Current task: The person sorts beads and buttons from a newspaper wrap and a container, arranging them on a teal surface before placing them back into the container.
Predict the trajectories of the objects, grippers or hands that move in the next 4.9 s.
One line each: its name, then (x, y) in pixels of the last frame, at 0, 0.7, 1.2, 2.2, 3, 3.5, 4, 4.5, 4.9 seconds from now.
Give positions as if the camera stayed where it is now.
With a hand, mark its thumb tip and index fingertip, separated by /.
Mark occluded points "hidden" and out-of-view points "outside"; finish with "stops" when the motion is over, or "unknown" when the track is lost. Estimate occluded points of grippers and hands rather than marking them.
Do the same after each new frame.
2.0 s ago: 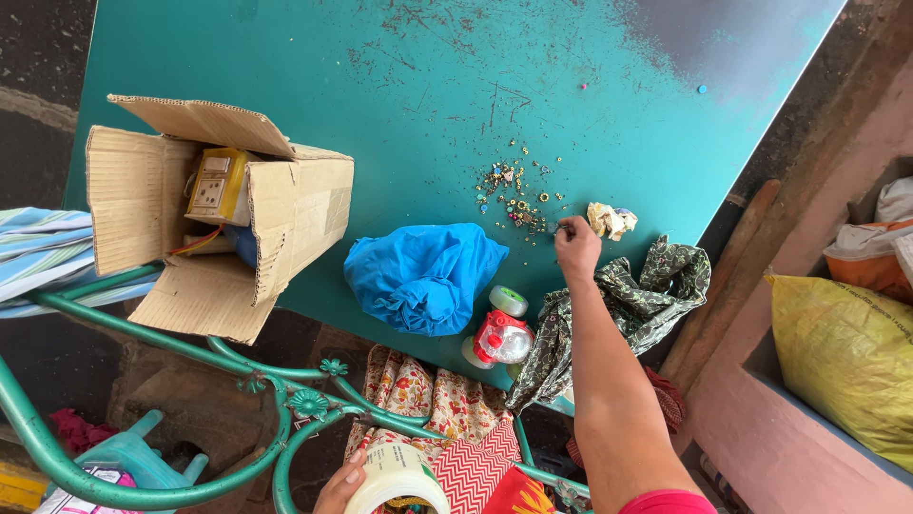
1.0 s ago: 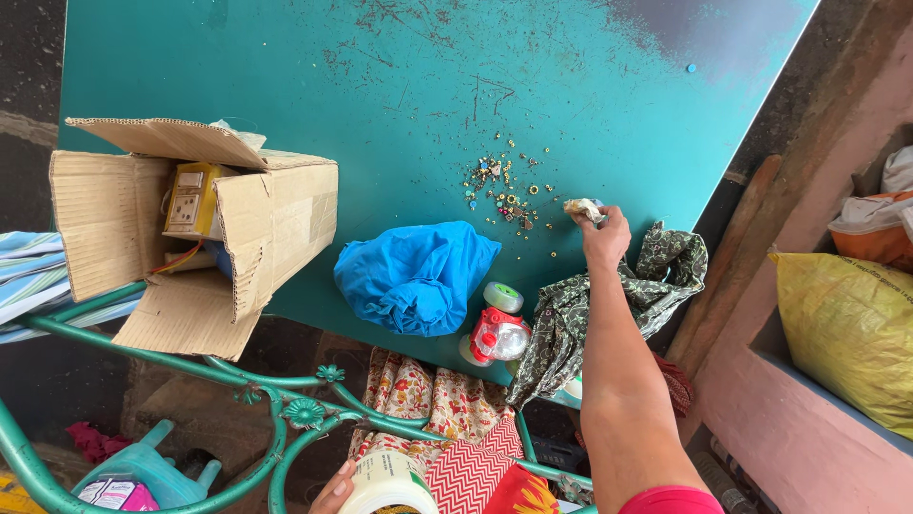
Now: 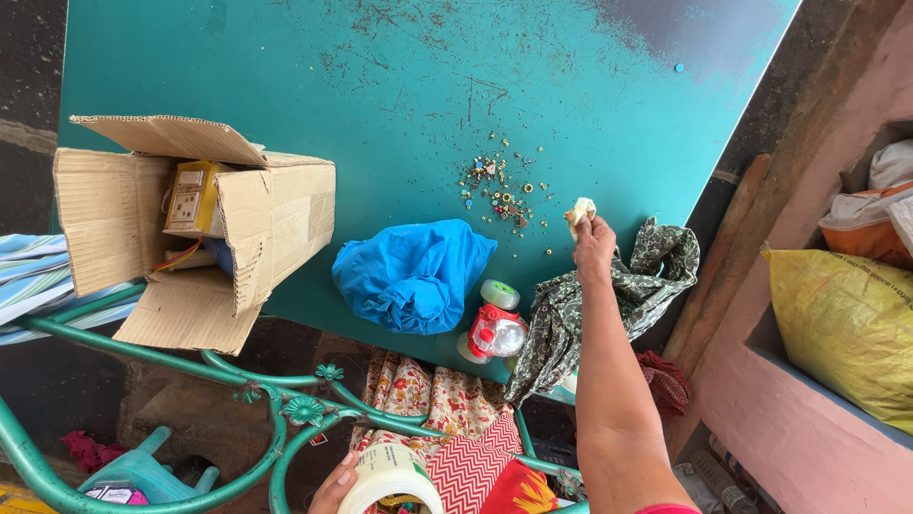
crumpled newspaper wrap: (581, 214) (574, 171) stops
small metallic button: hidden hidden hidden (530, 220) (522, 220) (522, 220) (527, 223) (522, 256) (515, 271)
left hand: (351, 456)/(360, 439) (355, 469)/(362, 447) (354, 478)/(357, 457) (352, 496)/(354, 480) (352, 494)/(355, 480) (351, 498)/(351, 481) (353, 498)/(353, 480) (357, 500)/(351, 470) (360, 494)/(352, 462)
right hand: (581, 213)/(574, 219) (518, 218)/(517, 208) (522, 206)/(523, 202) (533, 199)/(533, 206) (546, 214)/(545, 219) (529, 226)/(534, 228) (527, 223)/(531, 226) (527, 244)/(519, 236) (515, 260)/(508, 254)

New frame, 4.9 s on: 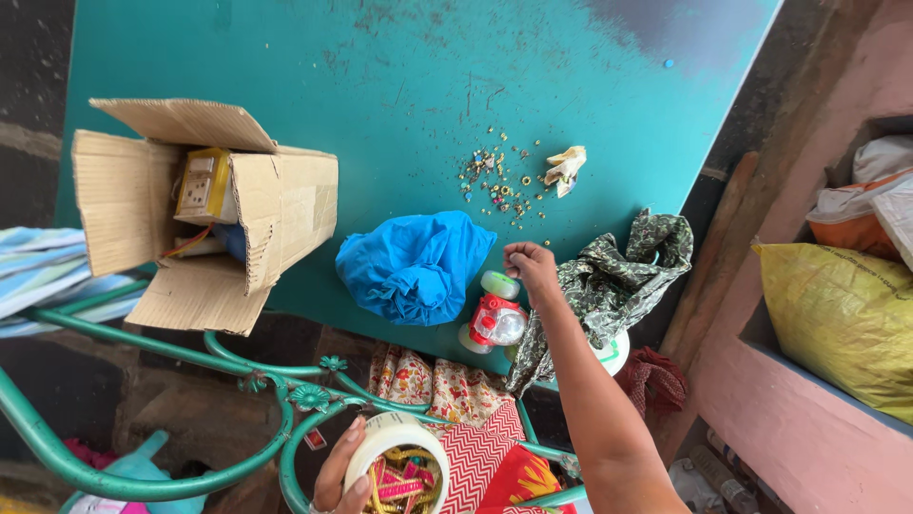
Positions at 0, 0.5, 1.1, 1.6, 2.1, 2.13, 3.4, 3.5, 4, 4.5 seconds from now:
white plastic jar: (397, 464) (421, 508) outside outside (381, 495) (381, 488) (370, 450) (370, 447) (369, 448) (364, 439)
small metallic button: (514, 267) (500, 355) outside hidden hidden hidden hidden hidden hidden hidden
small silver trinket: hidden hidden hidden hidden hidden hidden hidden hidden (502, 149) (514, 177)
left hand: (366, 483)/(358, 452) outside/(394, 492) outside outside outside/(348, 471) (405, 513)/(350, 466) (340, 468)/(331, 435) (338, 464)/(329, 433) (333, 465)/(329, 434) (328, 454)/(323, 430)
right hand: (512, 256)/(505, 251) (514, 341)/(498, 328) outside outside (541, 299)/(532, 287) (534, 288)/(526, 277) (502, 153)/(504, 153) (504, 155)/(507, 154) (505, 152)/(505, 145) (523, 182)/(516, 172)

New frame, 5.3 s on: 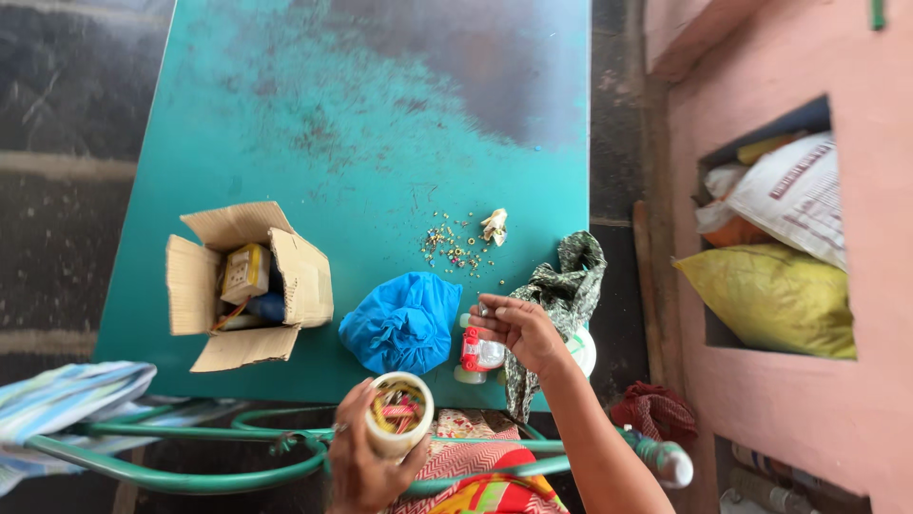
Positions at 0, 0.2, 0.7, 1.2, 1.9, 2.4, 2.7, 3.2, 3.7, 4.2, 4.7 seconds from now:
white plastic jar: (398, 414) (416, 425) (421, 442) (426, 436) (407, 426) (417, 431) (405, 404) (431, 456) outside outside outside
small silver trinket: (482, 310) (477, 367) hidden hidden hidden hidden hidden hidden hidden hidden hidden
left hand: (422, 436)/(370, 387) (437, 450)/(393, 395) (443, 468)/(407, 413) (442, 461)/(409, 403) (425, 457)/(391, 390) (437, 459)/(403, 398) (427, 436)/(386, 372) (456, 474)/(421, 445) outside outside outside
right hand: (500, 309)/(482, 298) (490, 360)/(479, 344) (438, 459)/(432, 448) (577, 430)/(572, 416) outside outside outside outside outside outside outside

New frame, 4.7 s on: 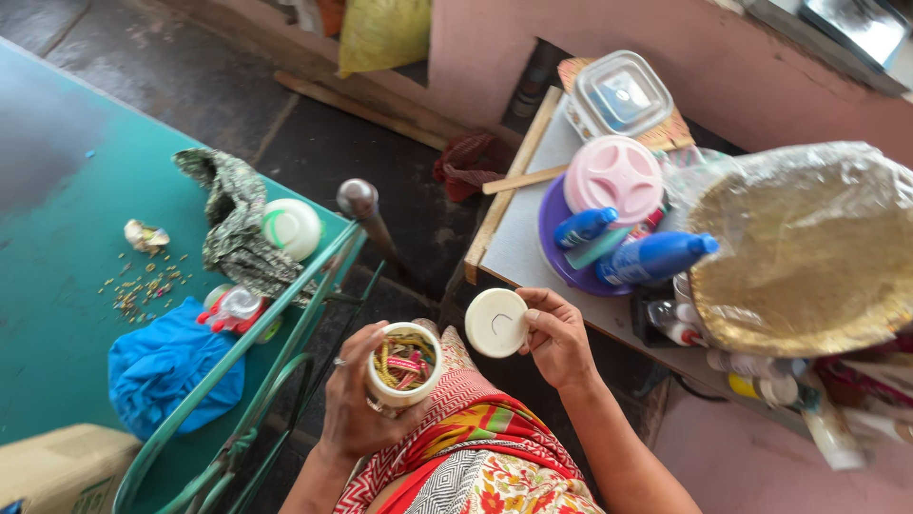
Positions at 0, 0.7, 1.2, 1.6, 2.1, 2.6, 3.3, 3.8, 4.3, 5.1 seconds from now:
white plastic jar: (404, 366) (379, 397) (357, 411) (349, 420) (276, 437) (209, 465) (158, 397) (166, 384) (151, 395) (137, 390)
round white jar lid: (496, 321) (375, 376) (333, 405) (319, 424) (217, 450) (159, 473) (111, 381) (82, 368) (53, 379) outside
left hand: (424, 395)/(379, 330) (410, 430)/(362, 336) (393, 445)/(334, 344) (378, 457)/(315, 348) (311, 469)/(234, 373) (245, 502)/(168, 398) (219, 406)/(92, 365) (218, 386)/(94, 370) (204, 387)/(89, 384) (185, 387)/(77, 400)
right hand: (531, 312)/(519, 296) (401, 351)/(391, 329) (374, 435)/(356, 344) (391, 437)/(332, 364) (309, 472)/(245, 387) (263, 484)/(192, 473) (190, 408)/(174, 343) (179, 395)/(128, 359) (158, 415)/(100, 359) (114, 275)/(90, 263)

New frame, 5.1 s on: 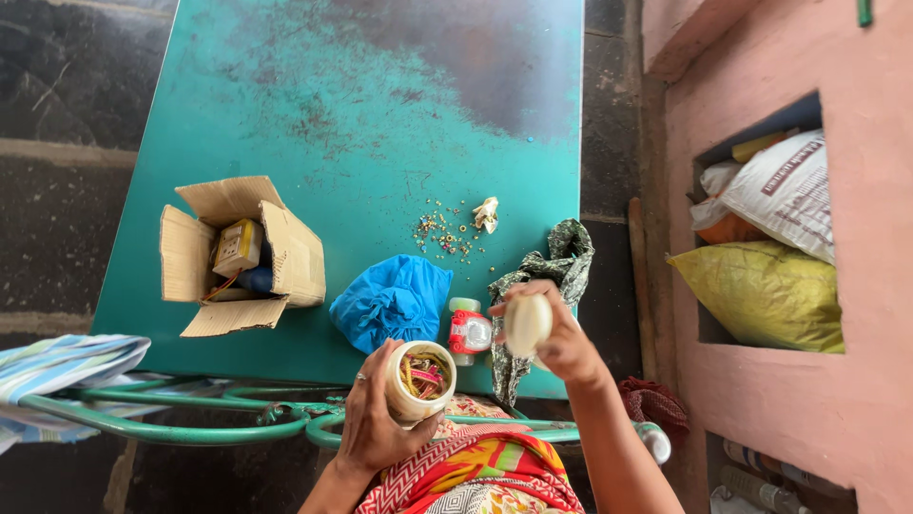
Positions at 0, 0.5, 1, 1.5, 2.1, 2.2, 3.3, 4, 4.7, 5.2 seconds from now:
white plastic jar: (419, 380) (382, 365) (374, 361) (387, 397) (389, 412) (395, 408) (394, 404) (393, 399) (394, 391) (395, 401)
round white jar lid: (526, 324) (491, 300) (428, 309) (399, 372) (393, 407) (409, 396) (412, 386) (405, 389) (400, 376) (407, 385)
left hand: (437, 410)/(391, 342) (409, 388)/(346, 346) (400, 378)/(338, 343) (416, 411)/(366, 359) (414, 427)/(370, 365) (414, 430)/(379, 369) (420, 421)/(372, 361) stops
right hand: (538, 347)/(521, 291) (484, 267)/(483, 287) (415, 300)/(404, 298) (374, 358)/(381, 329) (400, 438)/(368, 376) (400, 441)/(393, 358) (389, 413)/(407, 349) (386, 431)/(386, 353) (379, 393)/(404, 349) (395, 427)/(385, 360)

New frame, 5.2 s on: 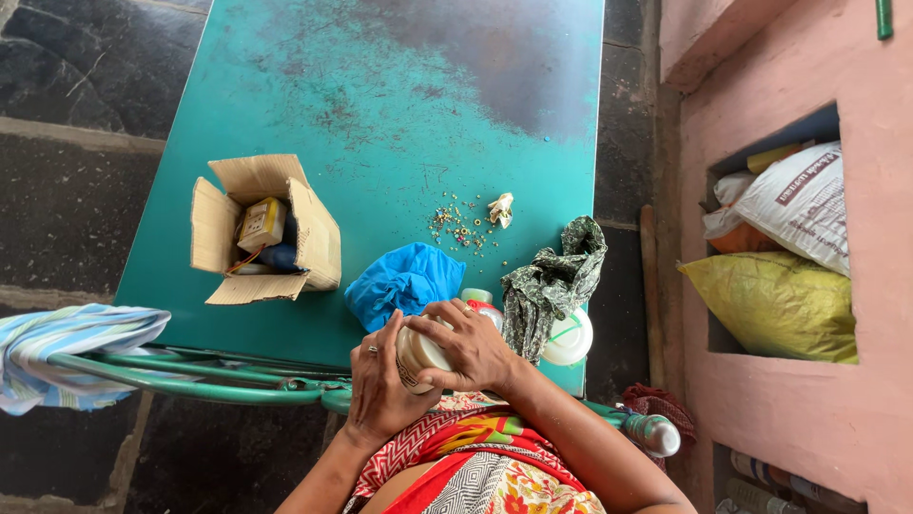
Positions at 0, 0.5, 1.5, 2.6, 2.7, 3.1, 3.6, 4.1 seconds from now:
right hand: (418, 383)/(410, 319) (419, 389)/(407, 300) (423, 381)/(427, 298) (433, 388)/(416, 324) (432, 368)/(417, 350) (412, 390)/(401, 323) (411, 389)/(399, 336) (423, 370)/(414, 311)

